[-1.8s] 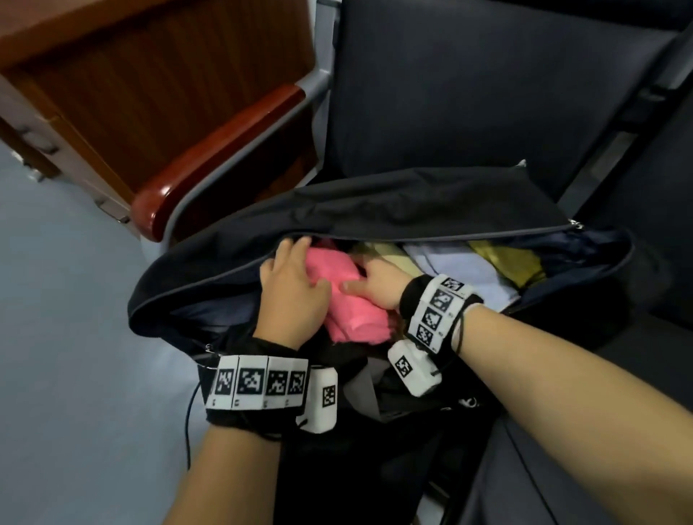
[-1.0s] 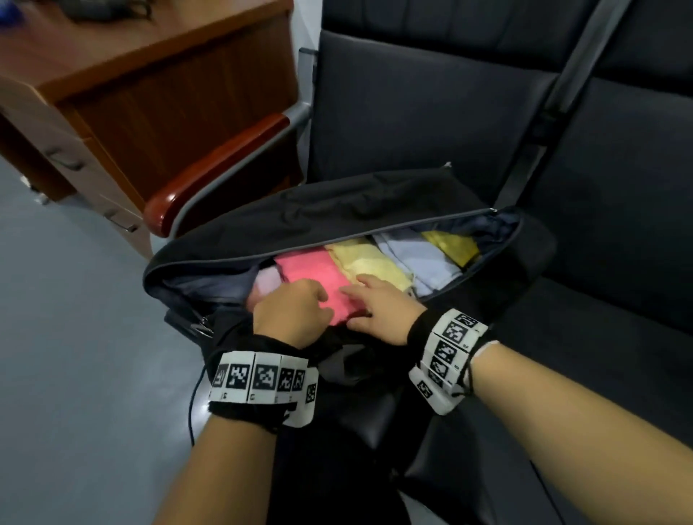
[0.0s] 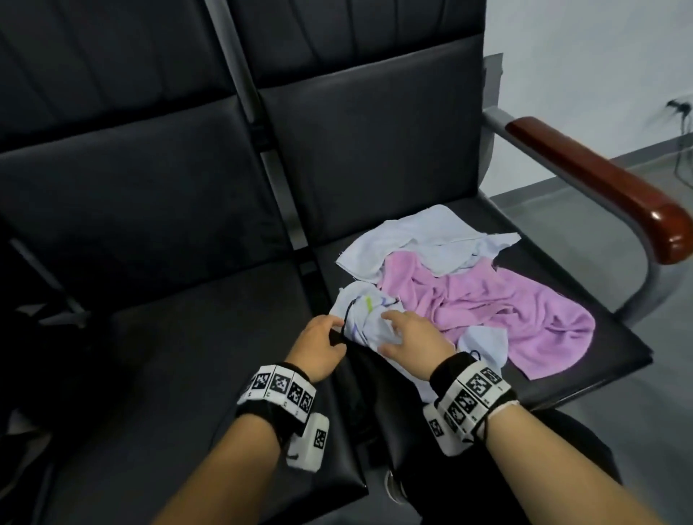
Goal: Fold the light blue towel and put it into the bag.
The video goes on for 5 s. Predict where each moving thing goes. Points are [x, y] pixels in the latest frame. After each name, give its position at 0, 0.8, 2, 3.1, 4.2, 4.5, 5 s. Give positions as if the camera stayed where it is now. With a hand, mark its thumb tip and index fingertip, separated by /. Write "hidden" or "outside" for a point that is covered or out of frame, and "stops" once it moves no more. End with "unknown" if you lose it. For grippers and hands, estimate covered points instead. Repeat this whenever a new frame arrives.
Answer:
light blue towel with stripes: [390, 330] [386, 353] outside outside outside outside outside
left hand: [342, 346]/[343, 323] [339, 320]/[344, 323] [81, 508]/[76, 445] outside outside outside [114, 445]/[128, 413]
right hand: [381, 349]/[382, 316] [391, 330]/[393, 324] [101, 488]/outside [210, 428]/[212, 442] [224, 426]/[217, 443] [164, 422]/[121, 408] [185, 502]/[127, 519]

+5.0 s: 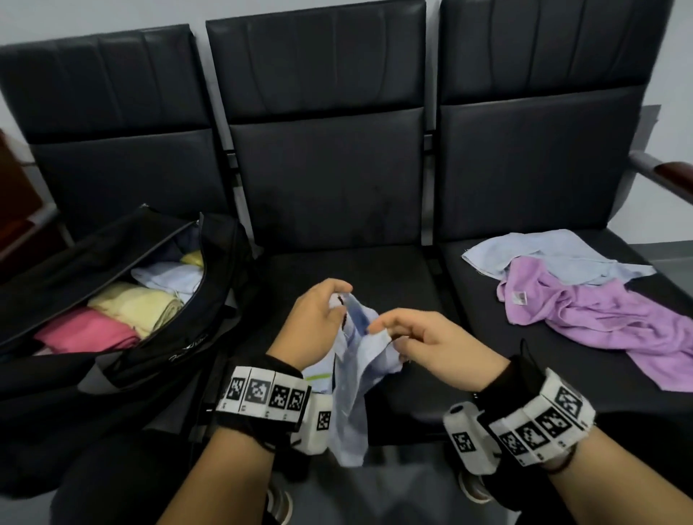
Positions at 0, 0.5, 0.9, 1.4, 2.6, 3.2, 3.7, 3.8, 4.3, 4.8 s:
light blue towel with stripes: [352, 368] [352, 371] [348, 378] [333, 361] [301, 328] [295, 326] [322, 315] [322, 314] [330, 237] [351, 340]
left hand: [339, 306]/[351, 289] [360, 312]/[361, 301] [354, 327]/[367, 311] [304, 291]/[310, 280] [183, 281]/[187, 266] [172, 273]/[179, 260] [117, 227]/[126, 204] [114, 213]/[124, 189] [185, 176]/[193, 166] [240, 334]/[245, 340]
right hand: [399, 346]/[371, 337] [358, 318]/[365, 322] [352, 319]/[361, 321] [384, 367]/[396, 369] [414, 281]/[411, 282] [427, 265]/[419, 259] [520, 166]/[516, 176] [527, 145]/[523, 155] [464, 138]/[459, 138] [455, 324]/[454, 327]

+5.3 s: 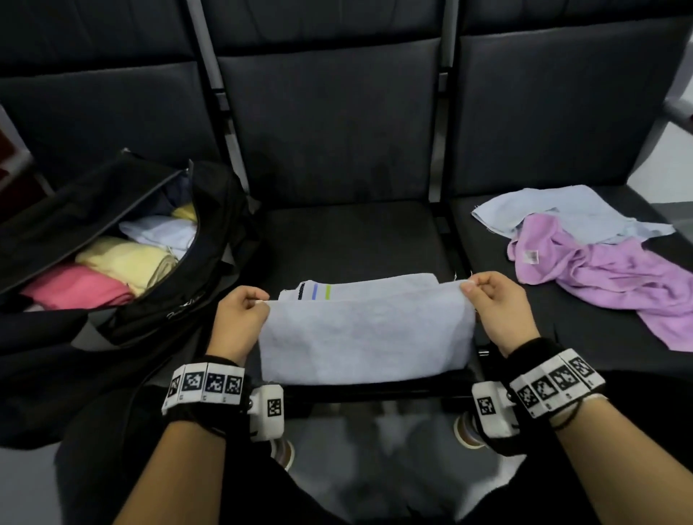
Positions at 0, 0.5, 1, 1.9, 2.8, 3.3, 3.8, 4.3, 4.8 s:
light blue towel with stripes: [366, 333] [361, 317] [360, 321] [325, 330] [332, 325] [332, 325] [336, 315] [340, 313] [353, 330]
left hand: [261, 310]/[268, 299] [273, 278]/[278, 269] [275, 330]/[288, 325] [296, 309]/[304, 308] [291, 335]/[298, 313] [291, 328]/[309, 318] [312, 340]/[324, 335] [305, 340]/[311, 334] [317, 321]/[314, 325]
right hand: [465, 284]/[467, 288] [442, 261]/[443, 261] [433, 312]/[437, 312] [328, 306]/[325, 300] [362, 344]/[352, 338] [367, 370]/[352, 361] [377, 341]/[359, 318] [376, 329]/[371, 324] [382, 313]/[384, 302]

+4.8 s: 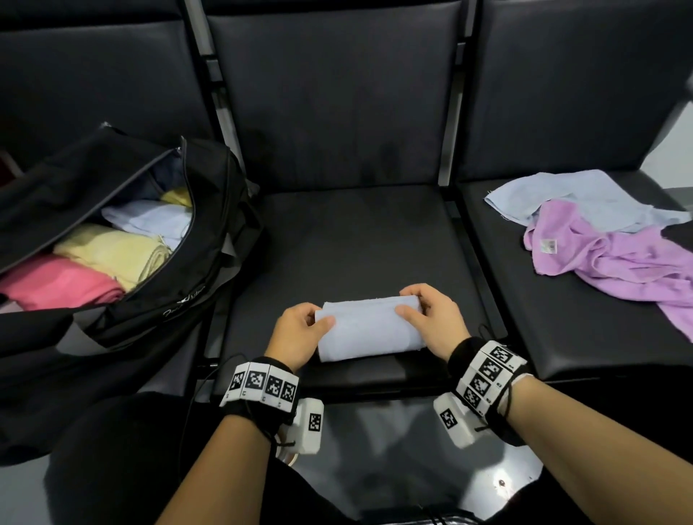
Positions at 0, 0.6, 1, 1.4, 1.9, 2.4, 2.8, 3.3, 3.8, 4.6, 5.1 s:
light blue towel with stripes: [369, 328] [367, 339] [353, 341] [260, 294] [1, 244] outside outside outside outside outside outside
black duffel bag: [117, 287] [117, 287] [117, 287] [117, 287] [117, 287] [152, 290] [164, 291] [168, 284] [124, 286] [124, 279] [133, 276]
left hand: [329, 318]/[326, 322] [327, 327]/[330, 318] [361, 344]/[363, 289] [309, 296]/[305, 271] [119, 251]/[119, 236] outside outside outside outside outside outside
right hand: [400, 309]/[401, 297] [392, 323]/[398, 317] [366, 327]/[365, 307] [294, 271]/[289, 224] [134, 258]/[137, 236] outside outside [10, 325]/[2, 313] outside outside [0, 336]/outside

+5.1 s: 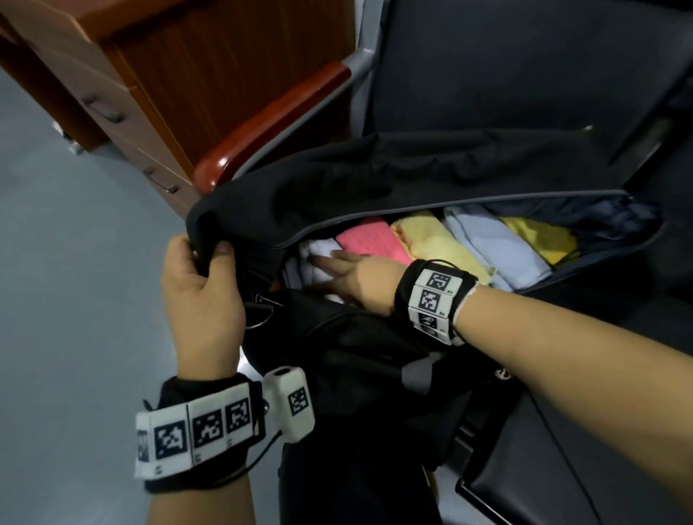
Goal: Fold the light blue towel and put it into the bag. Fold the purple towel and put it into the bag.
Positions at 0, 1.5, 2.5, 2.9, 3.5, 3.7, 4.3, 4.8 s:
light blue towel with stripes: [316, 265] hidden [424, 354] stops
black duffel bag: [417, 271] [311, 194] stops
left hand: [222, 239]/[224, 240] outside outside [683, 496]/outside outside outside outside outside
right hand: [337, 299]/[308, 289] outside outside outside outside outside outside unknown

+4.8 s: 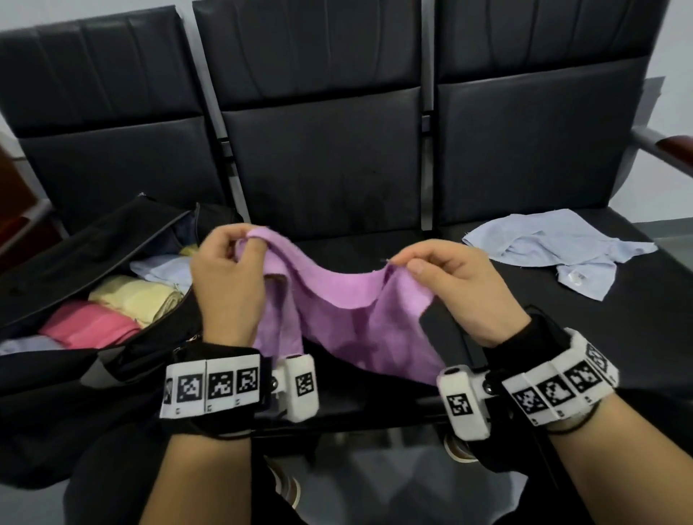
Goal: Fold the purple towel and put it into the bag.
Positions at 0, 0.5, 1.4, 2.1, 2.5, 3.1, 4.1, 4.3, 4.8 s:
purple towel: [346, 314] [360, 354] [357, 358] [296, 323] [312, 302] [325, 294] [339, 318] [352, 362] [353, 352]
left hand: [254, 239]/[260, 232] [330, 305]/[333, 285] [342, 316]/[353, 305] [200, 262]/[205, 248] [176, 240]/[184, 225] [164, 234]/[174, 221] [232, 326]/[240, 321] [244, 361]/[250, 359] [250, 334]/[255, 334]
right hand: [409, 268]/[392, 263] [362, 321]/[357, 321] [346, 318]/[354, 321] [423, 311]/[429, 306] [440, 228]/[437, 228] [464, 205]/[460, 200] [452, 298]/[454, 302] [457, 318]/[458, 322] [445, 291]/[441, 281]

